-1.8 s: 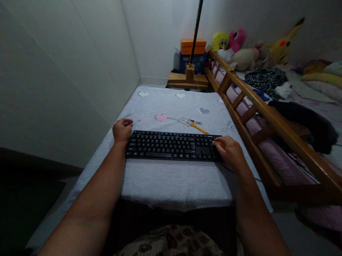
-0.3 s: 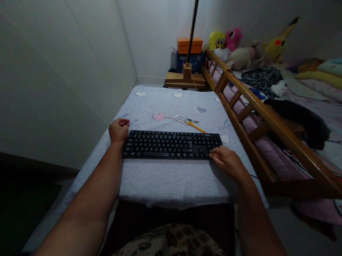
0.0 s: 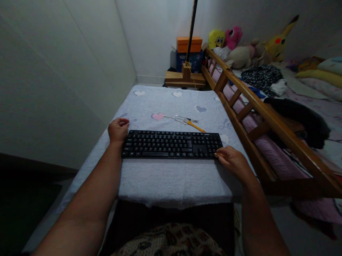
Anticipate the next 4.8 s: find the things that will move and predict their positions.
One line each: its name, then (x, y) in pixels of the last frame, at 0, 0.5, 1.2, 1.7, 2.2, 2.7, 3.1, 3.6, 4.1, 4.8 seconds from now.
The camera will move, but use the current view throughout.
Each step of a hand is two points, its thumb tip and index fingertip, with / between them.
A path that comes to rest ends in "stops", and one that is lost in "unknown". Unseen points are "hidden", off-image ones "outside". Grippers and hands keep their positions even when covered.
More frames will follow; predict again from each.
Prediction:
small orange cloth: (216, 154) (225, 154) (226, 154) (214, 151) (212, 144) (211, 136) (213, 148) (217, 139) (217, 143) (220, 150)
right hand: (218, 155)/(215, 155) (225, 154)/(223, 156) (226, 154)/(225, 155) (216, 152)/(213, 153) (214, 143)/(211, 144) (212, 137)/(210, 137) (214, 147)/(211, 147) (217, 140)/(215, 140) (217, 143)/(215, 143) (222, 152)/(220, 153)

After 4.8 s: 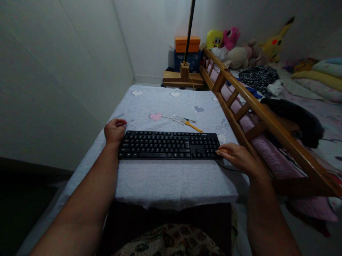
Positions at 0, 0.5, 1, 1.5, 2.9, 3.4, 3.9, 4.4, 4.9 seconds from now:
small orange cloth: (218, 151) (217, 139) (221, 150) (222, 152) (215, 124) (215, 125) (216, 123) (214, 120) (205, 119)
right hand: (220, 152)/(217, 153) (218, 139)/(215, 140) (221, 151)/(219, 152) (223, 152)/(220, 153) (213, 125)/(213, 127) (215, 127)/(214, 126) (217, 127)/(219, 125) (213, 122)/(218, 124) (205, 122)/(209, 123)

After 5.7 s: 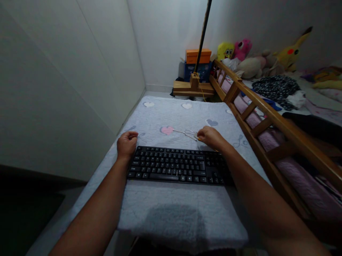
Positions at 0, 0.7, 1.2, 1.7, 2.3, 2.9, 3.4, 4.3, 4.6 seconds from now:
thin white cleaning brush: (191, 137) (188, 136) (210, 147) (223, 147) (227, 150) (232, 153) (231, 153) (227, 154) (218, 160)
left hand: (135, 139)/(137, 135) (136, 140)/(139, 135) (137, 140)/(139, 136) (137, 140)/(139, 136) (138, 140)/(140, 137) (140, 141)/(141, 137) (140, 140)/(140, 136) (148, 137)/(146, 132) (194, 169)/(197, 163)
right hand: (200, 137)/(197, 138) (193, 137)/(191, 138) (209, 148)/(205, 144) (220, 139)/(217, 142) (225, 142)/(227, 144) (233, 147)/(234, 151) (233, 149)/(234, 151) (230, 152)/(230, 155) (221, 159)/(220, 160)

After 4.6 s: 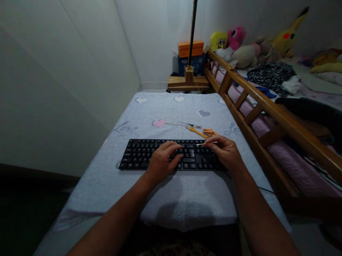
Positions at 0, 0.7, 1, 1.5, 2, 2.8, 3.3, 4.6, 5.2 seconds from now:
thin white cleaning brush: (204, 145) (191, 153) (191, 153) (191, 153) (192, 153) (191, 153) (208, 142) (213, 139) (213, 140)
left hand: (180, 154)/(183, 149) (184, 155)/(185, 154) (182, 153)/(183, 158) (181, 153)/(182, 158) (178, 153)/(179, 158) (181, 156)/(181, 161) (169, 147)/(170, 156) (118, 131)/(118, 130) (121, 134)/(123, 133)
right hand: (206, 144)/(206, 145) (192, 152)/(192, 155) (193, 152)/(193, 154) (194, 150)/(196, 155) (195, 149)/(199, 155) (194, 151)/(198, 156) (209, 141)/(211, 144) stops

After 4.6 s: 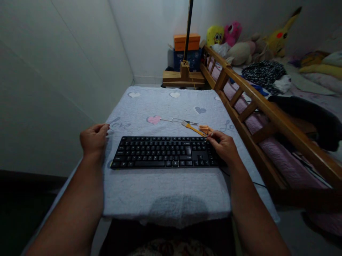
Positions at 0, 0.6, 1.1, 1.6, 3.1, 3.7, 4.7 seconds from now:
left hand: (109, 128)/(109, 127) (112, 131)/(115, 130) (117, 130)/(116, 129) (112, 127)/(114, 134) (115, 131)/(114, 130) (112, 128)/(114, 133) (117, 128)/(118, 126)

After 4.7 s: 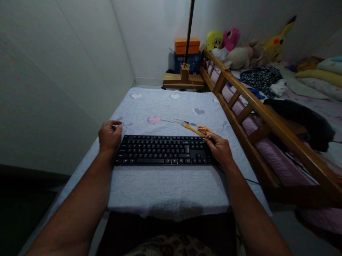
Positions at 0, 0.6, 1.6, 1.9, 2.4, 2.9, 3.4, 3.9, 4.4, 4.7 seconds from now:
left hand: (120, 127)/(121, 125) (133, 129)/(134, 129) (127, 131)/(128, 130) stops

